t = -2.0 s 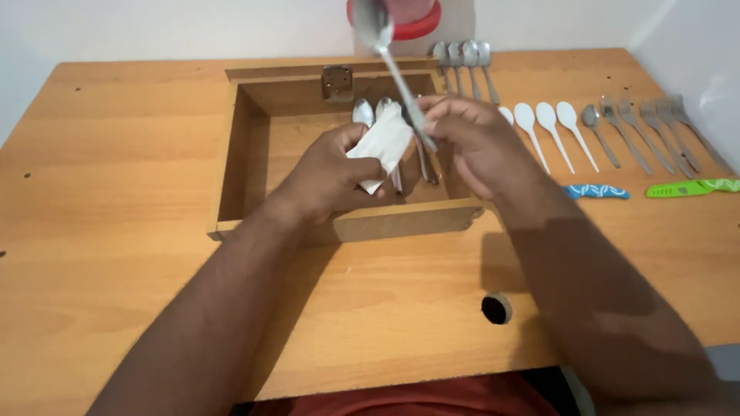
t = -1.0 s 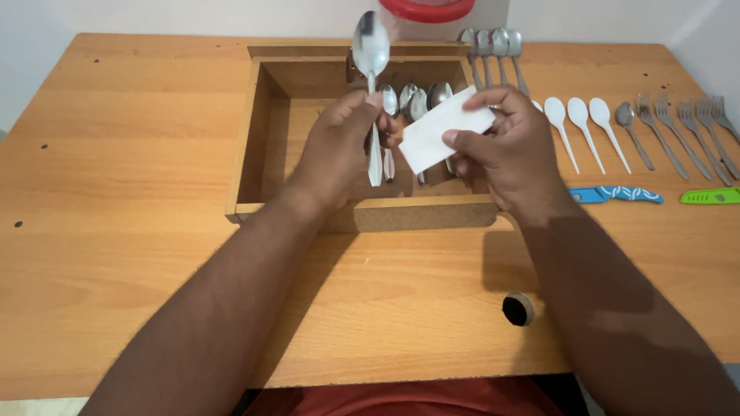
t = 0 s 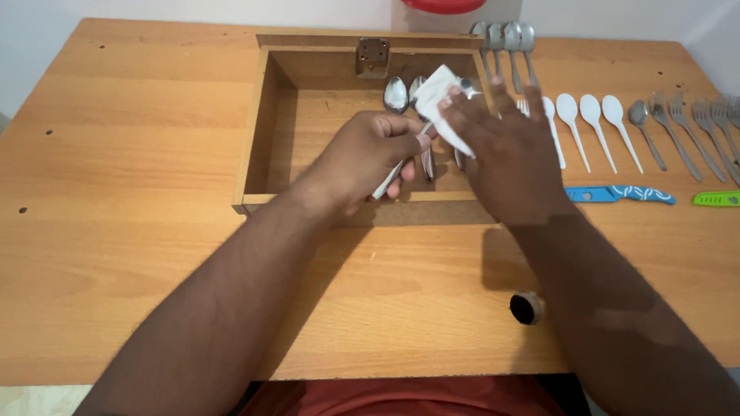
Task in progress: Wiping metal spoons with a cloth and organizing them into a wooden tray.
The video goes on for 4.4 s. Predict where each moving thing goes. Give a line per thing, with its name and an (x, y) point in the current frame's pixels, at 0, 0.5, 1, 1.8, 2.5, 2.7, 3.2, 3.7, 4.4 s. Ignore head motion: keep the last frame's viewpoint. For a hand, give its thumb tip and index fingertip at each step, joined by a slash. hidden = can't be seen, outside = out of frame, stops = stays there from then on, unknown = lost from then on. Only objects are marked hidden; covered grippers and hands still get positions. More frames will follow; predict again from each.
left hand: (421, 142)/(431, 148) (412, 137)/(430, 135) (408, 131)/(428, 123) (414, 134)/(432, 133) (415, 135)/(430, 141) (416, 134)/(433, 137) (417, 143)/(434, 141) (419, 149)/(428, 160) (414, 138)/(430, 137)
right hand: (448, 147)/(443, 103) (462, 162)/(436, 115) (466, 153)/(446, 103) (464, 151)/(446, 109) (460, 153)/(444, 111) (463, 145)/(454, 98) (462, 150)/(438, 112) (455, 146)/(444, 102) (464, 152)/(430, 116)

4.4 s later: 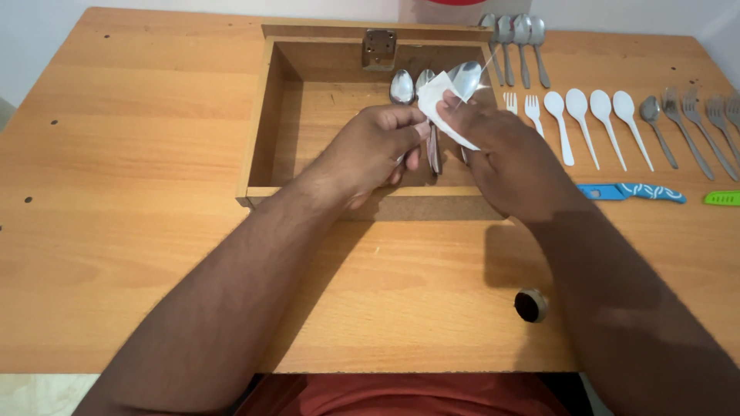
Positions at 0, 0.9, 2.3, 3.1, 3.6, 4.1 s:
white tissue cloth: (442, 105) (454, 89) (454, 93) stops
left hand: (422, 132)/(438, 131) (425, 139)/(441, 146) (424, 142)/(441, 143) (426, 139)/(439, 149) stops
right hand: (472, 146)/(439, 109) (466, 139)/(451, 96) (466, 145)/(452, 99) stops

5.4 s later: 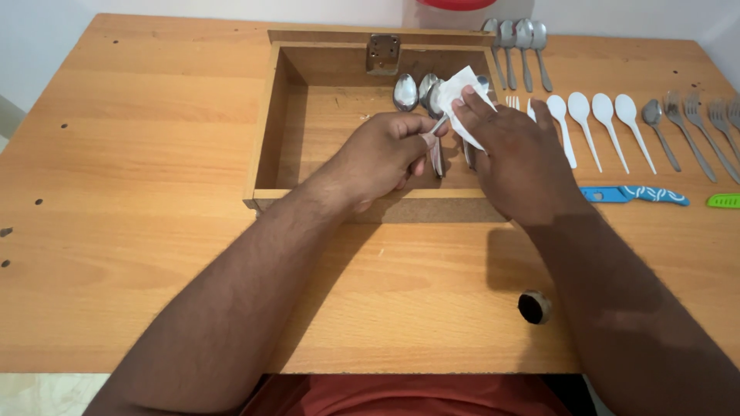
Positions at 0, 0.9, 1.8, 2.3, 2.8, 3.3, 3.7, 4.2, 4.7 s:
white tissue cloth: (459, 98) (456, 101) (462, 98) (475, 86) (487, 70) (464, 84) (468, 87) (480, 89) (463, 95)
left hand: (428, 141)/(449, 142) (426, 142)/(448, 137) (426, 138)/(449, 136) (424, 122)/(449, 131) (425, 121)/(441, 130) (432, 128)/(436, 142) stops
right hand: (474, 154)/(458, 105) (472, 155)/(456, 108) (474, 150)/(460, 103) (480, 133)/(467, 89) (485, 124)/(482, 73) (488, 141)/(464, 90) (485, 136)/(471, 81) (490, 138)/(481, 80) (472, 138)/(462, 90)

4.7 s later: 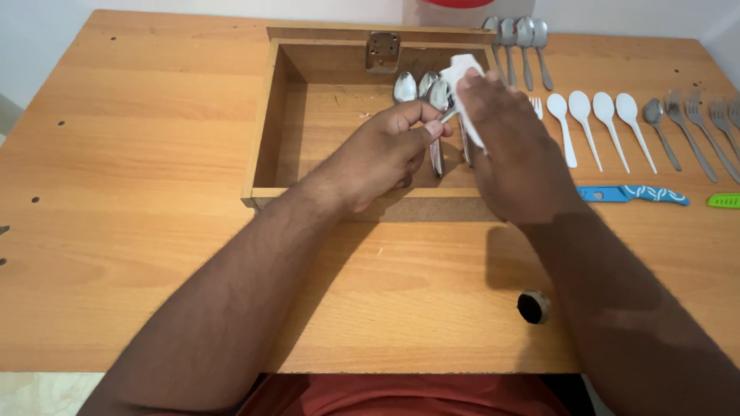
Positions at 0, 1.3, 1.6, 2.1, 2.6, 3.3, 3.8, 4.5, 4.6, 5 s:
white tissue cloth: (462, 92) (464, 104) (480, 102) (476, 95) (464, 100) (472, 99) (461, 83) (406, 145) (412, 128) (414, 124)
metal spoon: (445, 118) (447, 125) (445, 123) (439, 111) (445, 118) (448, 129) (439, 112) (427, 102) (430, 98) (423, 94)
left hand: (435, 126)/(449, 136) (444, 133)/(445, 148) (441, 134)/(445, 148) (428, 116)/(441, 129) (437, 129)/(443, 141) (442, 146)/(463, 134) (429, 123)/(450, 123) (395, 82)/(442, 101) (394, 78)/(448, 104) (385, 73)/(436, 89)
right hand: (472, 136)/(462, 87) (474, 144)/(462, 89) (478, 133)/(481, 82) (478, 138)/(481, 79) (474, 140)/(464, 86) (476, 130)/(475, 84) (473, 129)/(460, 88) (424, 184)/(382, 154) (440, 171)/(407, 135) (432, 179)/(403, 138)

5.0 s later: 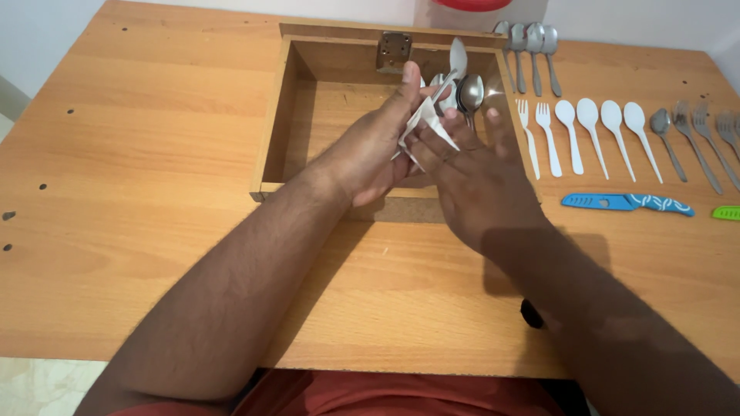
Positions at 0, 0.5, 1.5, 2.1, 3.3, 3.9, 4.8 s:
white tissue cloth: (425, 125) (466, 83) (469, 89) (532, 83) (495, 76) (505, 93) (495, 104)
metal spoon: (437, 95) (443, 114) (459, 130) (457, 110) (455, 117) (421, 111) (418, 124)
left hand: (402, 72)/(449, 91) (438, 127)/(454, 105) (450, 138)/(466, 144) (433, 110)/(463, 128) (445, 130)/(448, 142) (419, 129)/(421, 127) (415, 135)/(415, 140)
right hand: (442, 179)/(414, 138) (483, 149)/(457, 96) (477, 134)/(469, 95) (548, 115)/(539, 65) (476, 126)/(482, 78) (526, 138)/(506, 87) (518, 141)/(499, 99)

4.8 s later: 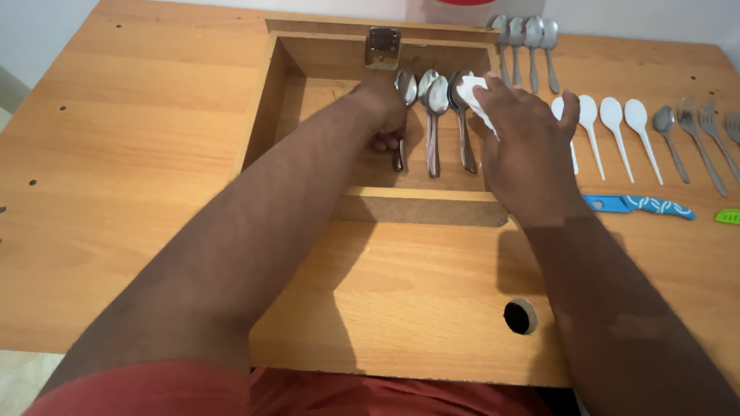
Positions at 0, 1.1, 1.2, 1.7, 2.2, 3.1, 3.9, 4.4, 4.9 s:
white tissue cloth: (475, 98) (530, 72) (530, 72) (544, 70) (497, 91) (412, 136) (412, 135) (421, 126) (439, 144)
metal spoon: (402, 119) (409, 92) stops
metal spoon: (549, 55) (549, 55) (549, 55) (549, 55) (549, 55) (549, 55) (580, 32) (644, 1) (459, 36)
left hand: (400, 131)/(400, 136) (446, 110)/(449, 109) (447, 99)/(445, 107) (435, 104)/(432, 108) (458, 111)/(490, 66) (383, 140)/(385, 132) (381, 140)/(379, 135) (392, 134)/(385, 132) (428, 157)/(428, 152)
right hand: (500, 137)/(478, 93) (548, 105)/(537, 59) (547, 103)/(534, 66) (560, 103)/(549, 60) (517, 103)/(506, 89) (601, 41)/(591, 46) (575, 64)/(576, 63) (629, 50)/(624, 54) (468, 114)/(473, 105)

